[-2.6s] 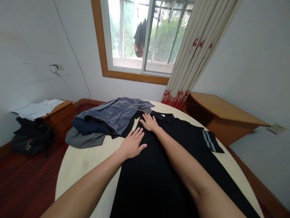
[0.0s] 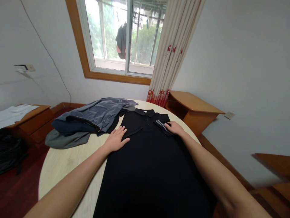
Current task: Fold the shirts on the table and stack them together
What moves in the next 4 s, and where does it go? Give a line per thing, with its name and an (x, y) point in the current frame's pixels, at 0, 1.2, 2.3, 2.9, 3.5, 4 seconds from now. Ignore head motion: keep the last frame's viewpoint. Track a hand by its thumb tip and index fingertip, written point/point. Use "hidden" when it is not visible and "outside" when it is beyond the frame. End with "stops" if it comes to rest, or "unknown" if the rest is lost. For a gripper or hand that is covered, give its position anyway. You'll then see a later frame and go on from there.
black polo shirt: (147, 159) (147, 157) (145, 154) (144, 152) (147, 155) (145, 155)
left hand: (129, 138)/(127, 130) (130, 136)/(127, 130) (128, 113)/(128, 111) (127, 111)/(126, 112) (138, 129)/(136, 122) (135, 121)/(130, 116)
right hand: (165, 124)/(166, 123) (163, 123)/(165, 120) (164, 124)/(164, 122) (160, 129)/(160, 125) (163, 124)/(161, 125) (159, 128)/(160, 123)

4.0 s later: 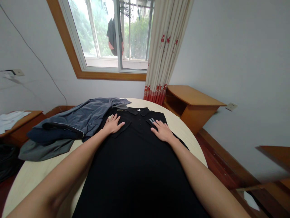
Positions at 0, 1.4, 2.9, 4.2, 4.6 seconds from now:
black polo shirt: (137, 159) (139, 154) (138, 162) (135, 174) (137, 173)
left hand: (125, 122)/(121, 116) (129, 117)/(126, 112) (126, 128)/(123, 121) (106, 140)/(104, 131) (111, 130)/(106, 130)
right hand: (151, 128)/(153, 122) (150, 116)/(154, 112) (151, 123)/(154, 118) (141, 137)/(143, 131) (142, 137)/(143, 131)

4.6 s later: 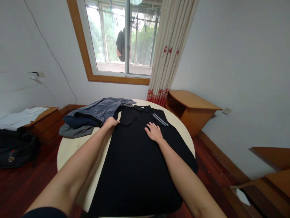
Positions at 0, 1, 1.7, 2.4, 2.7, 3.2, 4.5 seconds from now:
black polo shirt: (140, 156) (147, 155) (148, 150) (149, 146) (150, 144) (152, 142) (152, 142)
left hand: (121, 121)/(117, 122) (139, 123)/(139, 122) (130, 136)/(131, 134) (132, 137)/(135, 132) (131, 130)/(133, 127) (128, 107)/(127, 101) (114, 108)/(106, 107)
right hand: (145, 128)/(147, 125) (146, 129)/(147, 125) (134, 116)/(134, 112) (135, 111)/(137, 109) stops

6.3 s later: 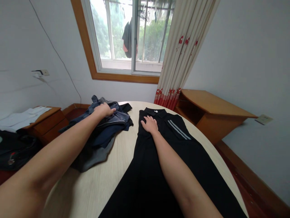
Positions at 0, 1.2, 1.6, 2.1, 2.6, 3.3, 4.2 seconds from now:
black polo shirt: (163, 160) (163, 160) (163, 160) (163, 160) (160, 160) (164, 167) (169, 175)
right hand: (142, 121)/(144, 117) (142, 122)/(144, 118) (142, 122)/(144, 118) (140, 119)/(143, 116) (140, 113)/(142, 111) (151, 147)/(148, 142) (150, 153)/(148, 149)

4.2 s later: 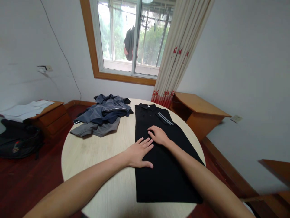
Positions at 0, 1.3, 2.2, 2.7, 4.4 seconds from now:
black polo shirt: (161, 153) (159, 139) (156, 135) (158, 141) (149, 140)
left hand: (154, 172)/(155, 147) (154, 163)/(152, 143) (151, 162)/(151, 141) (152, 165)/(151, 145) (164, 175)/(168, 171)
right hand: (148, 132)/(146, 130) (135, 109)/(136, 107) (135, 108)/(137, 107) (163, 130)/(166, 123) unknown

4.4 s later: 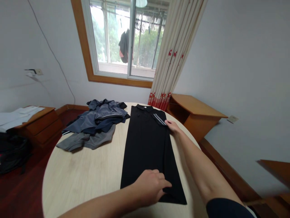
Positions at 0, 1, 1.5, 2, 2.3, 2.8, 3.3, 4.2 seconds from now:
black polo shirt: (147, 148) (145, 146) (145, 145) (145, 143) (145, 143) (145, 142) (143, 140) (145, 149)
left hand: (165, 193)/(170, 186) (166, 201)/(161, 192) (161, 199)/(160, 192) (159, 192)/(161, 191) (157, 192)/(154, 193) (156, 178)/(157, 159) (150, 168)/(151, 151) (134, 148)/(134, 140)

